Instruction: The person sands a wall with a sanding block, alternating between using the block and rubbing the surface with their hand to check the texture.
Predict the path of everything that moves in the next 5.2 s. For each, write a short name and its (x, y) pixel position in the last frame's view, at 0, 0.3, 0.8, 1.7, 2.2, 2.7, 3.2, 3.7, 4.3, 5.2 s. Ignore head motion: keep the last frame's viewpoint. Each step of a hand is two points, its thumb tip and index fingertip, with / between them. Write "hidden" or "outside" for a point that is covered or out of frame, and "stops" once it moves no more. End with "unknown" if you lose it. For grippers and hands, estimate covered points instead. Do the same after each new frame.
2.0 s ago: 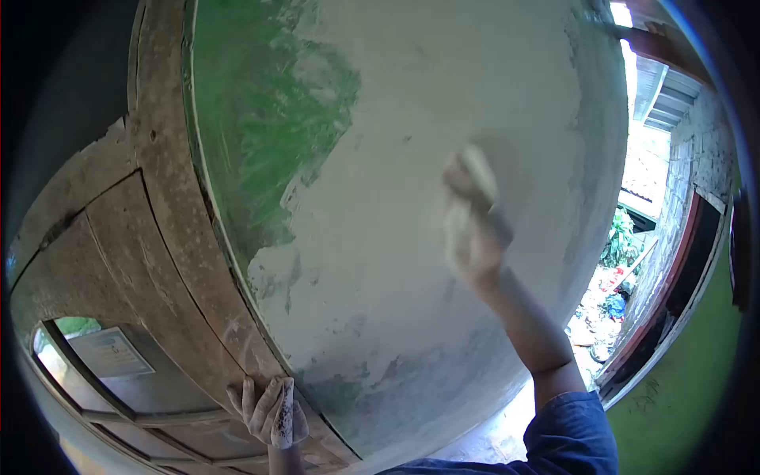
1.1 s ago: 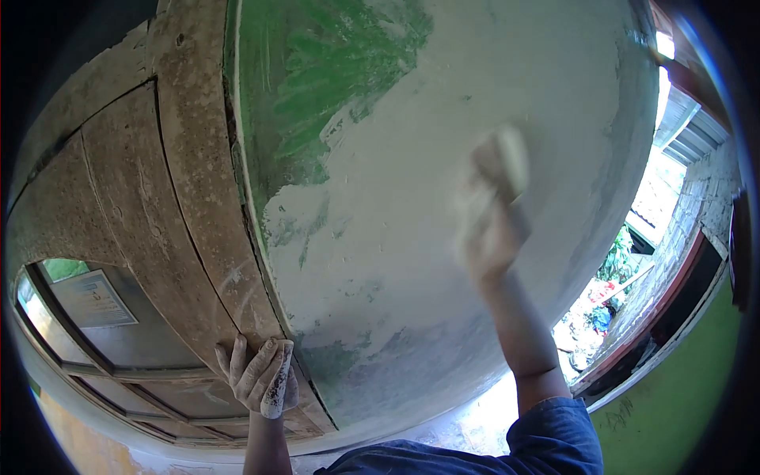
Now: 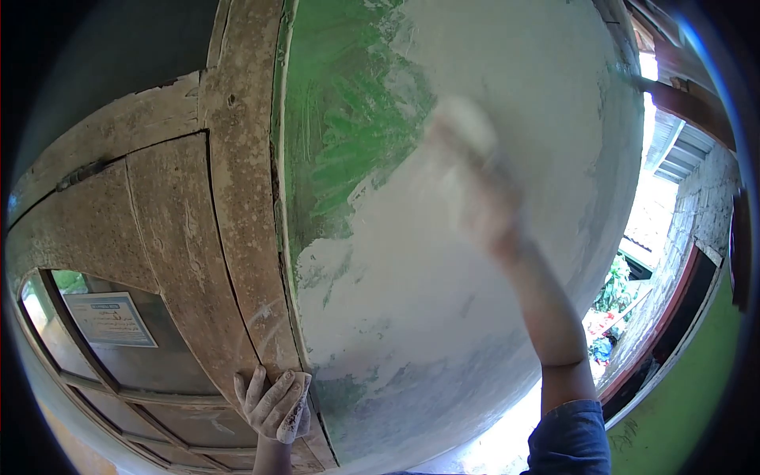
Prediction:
small dusty white sanding pad: (465, 126) (443, 193) (460, 246) (477, 291) (493, 275) (478, 255) (534, 163) (542, 197) (526, 204) (444, 365)
left hand: (296, 395)/(296, 384) (296, 398)/(296, 381) (297, 401)/(290, 381) (302, 401)/(291, 376) (302, 401)/(289, 377) (306, 400)/(292, 375) (300, 400)/(287, 375) (302, 400)/(292, 376) (301, 398)/(288, 374) (285, 406)/(271, 372)
right hand: (464, 160)/(447, 130) (457, 200)/(442, 179) (452, 279)/(451, 249) (482, 305)/(486, 283) (499, 289)/(497, 257) (505, 257)/(499, 229) (526, 201)/(521, 173) (529, 228)/(532, 202) (486, 219)/(492, 205) (425, 385)/(431, 375)

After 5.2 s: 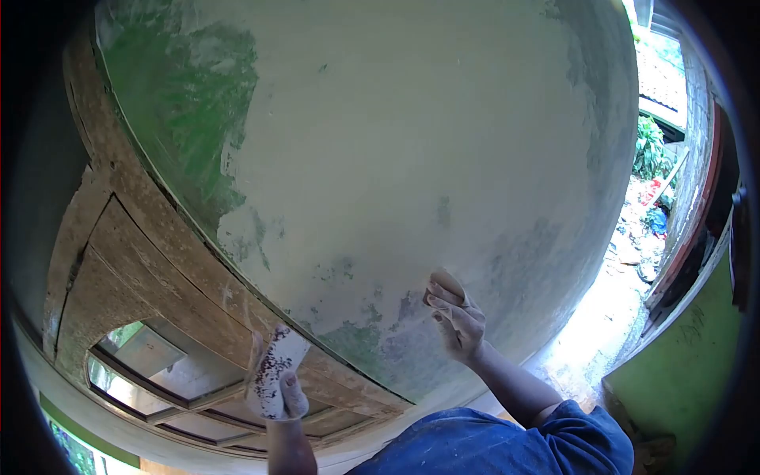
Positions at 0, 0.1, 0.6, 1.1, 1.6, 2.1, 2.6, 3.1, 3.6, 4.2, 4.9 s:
small dusty white sanding pad: (446, 286) (451, 289) (464, 311) (480, 316) (497, 322) (498, 324) (495, 324) (494, 325) (507, 313) (463, 286) (468, 291)
curled brown speckled sandpaper sheet: (277, 368) (257, 355) (216, 28) outside (402, 75) (424, 238) (394, 273) (380, 234) (339, 159) (373, 181) (409, 206)
left hand: (280, 371)/(265, 343) (265, 360)/(252, 332) (209, 41)/outside outside (399, 76)/(406, 54) (427, 242)/(427, 209) (388, 277)/(403, 249) (383, 238)/(389, 206) (339, 173)/(336, 129) (352, 219)/(358, 176) (393, 204)/(406, 186)
right hand: (433, 314)/(430, 302) (439, 315)/(438, 301) (456, 331)/(454, 321) (476, 331)/(473, 321) (493, 335)/(491, 325) (493, 339)/(490, 330) (493, 337)/(490, 327) (492, 337)/(489, 326) (498, 332)/(497, 314) (436, 308)/(442, 286) (437, 314)/(439, 292)

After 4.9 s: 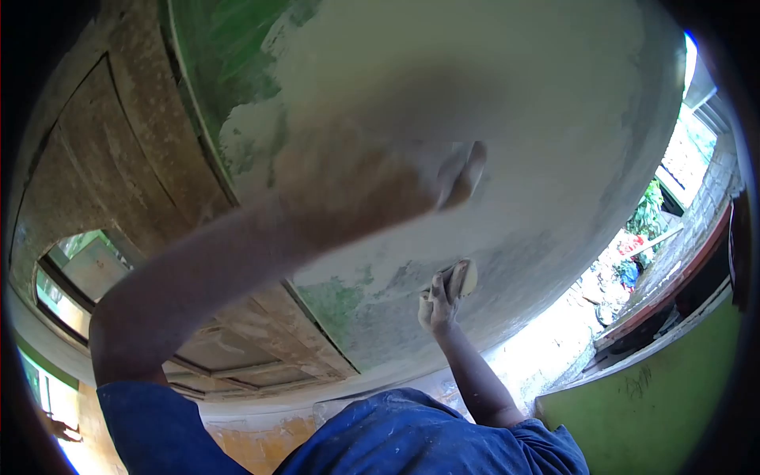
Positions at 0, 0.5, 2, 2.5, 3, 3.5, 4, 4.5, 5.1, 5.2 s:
curled brown speckled sandpaper sheet: (463, 175) hidden (418, 182) (405, 242) (410, 159) (470, 110) (535, 108) (573, 127) (561, 120) (560, 126)
left hand: (446, 166)/(467, 153) (514, 106)/(527, 99) (397, 184)/(439, 135) (378, 225)/(426, 198) (392, 160)/(438, 107) (429, 104)/(475, 67) (502, 90)/(533, 67) (550, 134)/(570, 129) (542, 120)/(567, 117) (544, 125)/(567, 123)
right hand: (423, 293)/(434, 272) (419, 291)/(431, 273) (437, 292)/(459, 269) (437, 295)/(457, 268) (435, 292)/(443, 269) (432, 290)/(441, 268) stops

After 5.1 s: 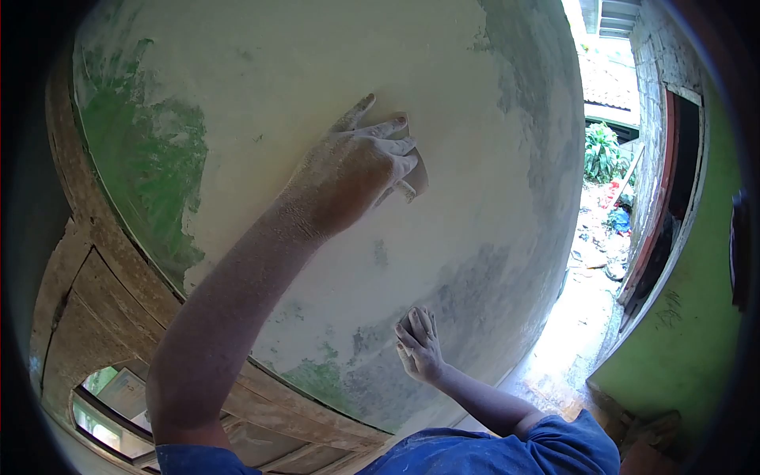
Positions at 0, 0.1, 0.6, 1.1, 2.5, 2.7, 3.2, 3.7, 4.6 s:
curled brown speckled sandpaper sheet: (408, 164) (413, 168) (410, 170) (421, 165) (448, 179) (418, 91) (427, 159) (436, 224) (439, 245)
left hand: (392, 175)/(412, 158) (399, 176)/(417, 162) (389, 173)/(403, 161) (394, 173)/(412, 147) (442, 185)/(449, 165) (402, 100)/(410, 73) (405, 153)/(398, 139) (427, 206)/(424, 203) (420, 216)/(420, 209)

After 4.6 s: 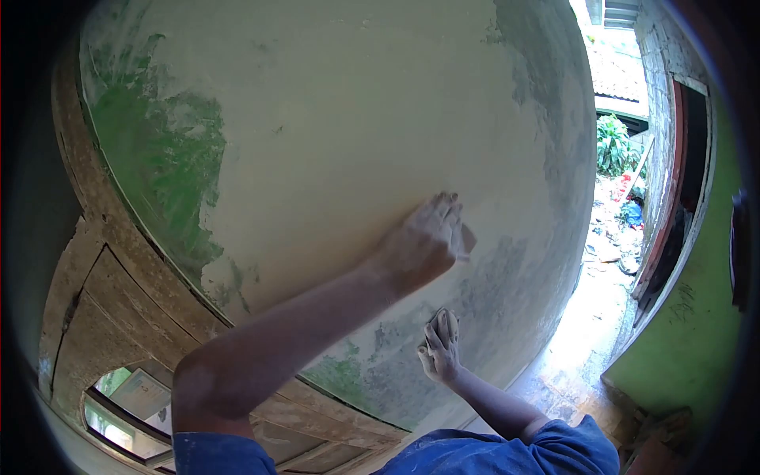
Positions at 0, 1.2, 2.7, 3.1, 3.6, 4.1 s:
curled brown speckled sandpaper sheet: (462, 237) (455, 220) (466, 116) (469, 224) (414, 303) (374, 263)
left hand: (442, 209)/(442, 201) (436, 200)/(442, 196) (455, 105)/(464, 105) (457, 195)/(463, 190) (387, 287)/(411, 265) (345, 264)/(365, 240)

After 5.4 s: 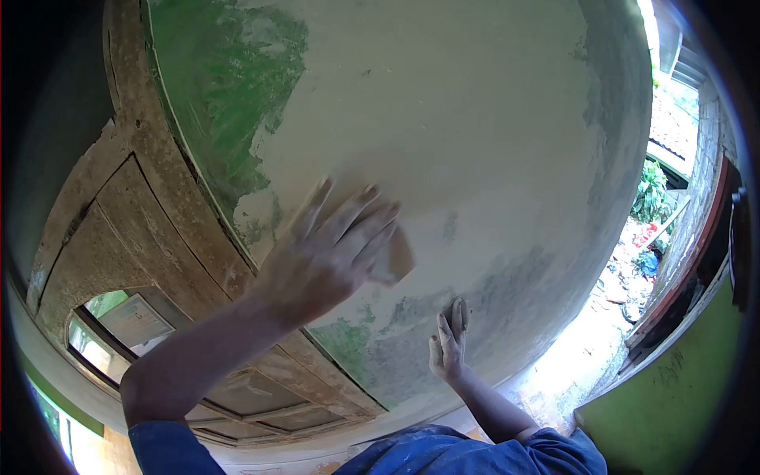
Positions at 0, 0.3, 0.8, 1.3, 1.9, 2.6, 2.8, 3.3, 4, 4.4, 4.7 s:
curled brown speckled sandpaper sheet: (393, 255) (398, 247) (371, 255) (400, 224) (456, 153) (422, 143) (420, 274) (407, 247) (395, 262) (390, 241) (369, 157)
left hand: (370, 267)/(383, 229) (384, 268)/(394, 224) (366, 275)/(376, 222) (381, 241)/(391, 191) (404, 157)/(446, 127) (380, 166)/(417, 127) (388, 263)/(422, 240) (372, 257)/(408, 231) (368, 267)/(393, 232) (364, 254)/(385, 208) (334, 195)/(350, 138)

